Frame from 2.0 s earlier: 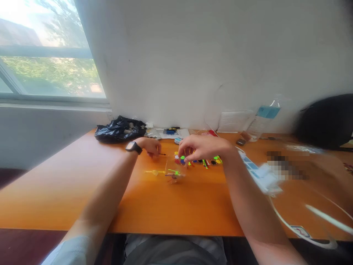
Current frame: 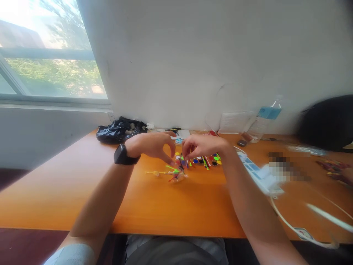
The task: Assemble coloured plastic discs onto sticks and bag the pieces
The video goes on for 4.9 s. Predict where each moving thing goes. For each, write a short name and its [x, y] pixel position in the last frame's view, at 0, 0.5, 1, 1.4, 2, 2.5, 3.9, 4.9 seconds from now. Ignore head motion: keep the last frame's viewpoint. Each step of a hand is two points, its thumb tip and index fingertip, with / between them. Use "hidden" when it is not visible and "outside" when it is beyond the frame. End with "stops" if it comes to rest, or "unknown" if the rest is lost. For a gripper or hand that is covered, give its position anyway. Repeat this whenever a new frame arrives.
clear plastic bag of coloured pieces: [176, 169] [177, 153] [176, 150] [176, 144] [149, 136] [148, 137] [176, 167] [176, 170]
yellow stick with disc: [156, 174] [156, 174] [156, 174] [156, 174] [156, 174] [156, 174] [198, 159] [191, 156]
black stick with disc: [181, 163] [182, 148] [179, 146] [179, 143] hidden hidden hidden hidden
left hand: [173, 163]/[173, 157] [164, 119]/[166, 110] [166, 117]/[166, 107] [170, 143]/[174, 133] [155, 140]/[153, 142] [156, 141]/[153, 142] [179, 176]/[179, 172] [180, 182]/[180, 175]
right hand: [187, 161]/[186, 161] [186, 134]/[189, 135] [180, 130]/[185, 132] [179, 128]/[183, 130] [163, 144]/[163, 146] [151, 230]/[155, 229] [204, 148]/[201, 148] [201, 147]/[201, 146]

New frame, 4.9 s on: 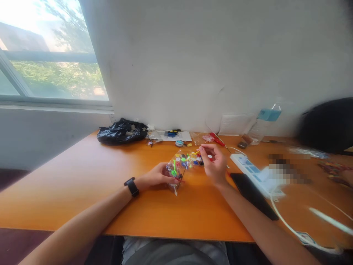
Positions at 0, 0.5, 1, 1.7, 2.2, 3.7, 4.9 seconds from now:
clear plastic bag of coloured pieces: [176, 172] [177, 174] [178, 172] [177, 163] [178, 175] [177, 180] [177, 182]
left hand: [180, 183]/[180, 176] [179, 185]/[185, 169] [181, 185]/[185, 169] [180, 177]/[180, 160] [179, 175]/[182, 163] [174, 160]/[176, 165] [169, 159]/[169, 159]
right hand: [201, 148]/[201, 147] [198, 149]/[198, 150] [195, 153]/[194, 154] [184, 164]/[185, 156] [185, 168]/[185, 168] [183, 162]/[184, 165] [188, 159]/[186, 159]

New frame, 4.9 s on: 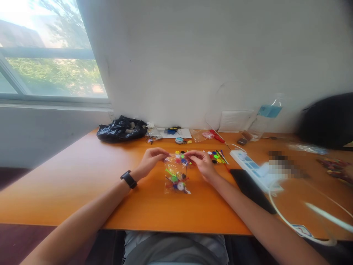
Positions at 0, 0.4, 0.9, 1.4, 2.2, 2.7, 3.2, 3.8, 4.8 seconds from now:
clear plastic bag of coloured pieces: [176, 177] [177, 177] [176, 180] [176, 187] [175, 180] [175, 189] [175, 185] [177, 184] [179, 194]
left hand: [168, 155]/[169, 156] [167, 156]/[169, 156] [173, 159]/[168, 156] [178, 163]/[177, 165] [173, 156]/[173, 160] [177, 161]/[175, 166] [176, 160]/[175, 164] [173, 157]/[174, 160] [180, 166]/[178, 171]
right hand: [187, 155]/[186, 155] [189, 156]/[186, 156] [184, 157]/[184, 153] [178, 163]/[177, 166] [185, 157]/[184, 154] [181, 160]/[183, 167] [181, 161]/[181, 163] [182, 161]/[183, 166] [178, 168]/[180, 171]

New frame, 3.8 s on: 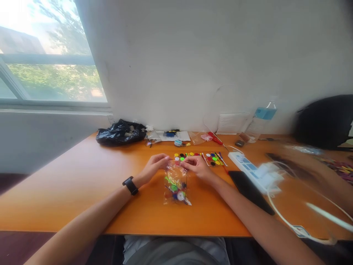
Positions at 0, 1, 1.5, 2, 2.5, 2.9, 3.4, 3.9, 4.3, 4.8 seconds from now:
clear plastic bag of coloured pieces: [176, 186] [178, 197] [175, 183] [176, 180] [177, 182] [175, 181] [174, 181] [177, 183] [176, 185] [173, 182]
left hand: [171, 159]/[172, 163] [179, 168]/[177, 173] [172, 160]/[171, 164] [171, 161]/[171, 161] [173, 163]/[172, 162] [172, 163]/[170, 164] [172, 163]/[171, 162] [173, 164]/[171, 166] [175, 165]/[173, 167] [172, 165]/[170, 165]
right hand: [180, 163]/[182, 168] [177, 170]/[179, 174] [183, 163]/[184, 164] [185, 161]/[183, 158] [184, 164]/[180, 161] [182, 164]/[180, 162] [181, 164]/[181, 164] [181, 165]/[181, 166] [179, 165]/[178, 167] [183, 164]/[180, 163]

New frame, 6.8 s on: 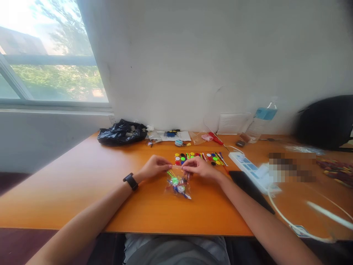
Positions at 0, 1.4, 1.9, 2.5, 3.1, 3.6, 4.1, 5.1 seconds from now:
clear plastic bag of coloured pieces: [178, 184] [172, 130] stops
red plastic disc: hidden [177, 162] [177, 162] [178, 163] hidden hidden hidden [179, 173]
left hand: [174, 167]/[172, 168] [167, 161]/[166, 164] [172, 167]/[176, 165] [175, 169]/[182, 163] [177, 171]/[183, 165] [177, 170]/[181, 168] [176, 170]/[180, 168] [179, 175]/[181, 175]
right hand: [182, 169]/[181, 171] [184, 145]/[184, 143] [187, 164]/[190, 166] [187, 167]/[189, 170] [192, 161]/[192, 163] [192, 164]/[194, 166] [193, 165]/[195, 167] [195, 160]/[196, 162]

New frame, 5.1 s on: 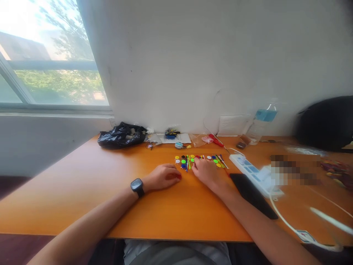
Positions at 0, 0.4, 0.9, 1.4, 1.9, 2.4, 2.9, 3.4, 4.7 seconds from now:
thin plastic stick: hidden hidden hidden [188, 161] [184, 167] [180, 170] [181, 173] [182, 175] hidden
left hand: [179, 179]/[181, 179] [180, 179]/[181, 179] [179, 179]/[180, 177] [177, 170]/[179, 162] [176, 168]/[178, 168] [179, 173]/[179, 177] [179, 178]/[180, 177] [181, 180]/[180, 180] [181, 181]/[179, 180]
right hand: [195, 164]/[197, 165] [195, 161]/[195, 164] [196, 155]/[195, 158] [186, 160]/[187, 163] [183, 164]/[185, 167] [181, 171]/[182, 173] [181, 174]/[182, 176] [183, 177]/[185, 179] [181, 179]/[184, 182]

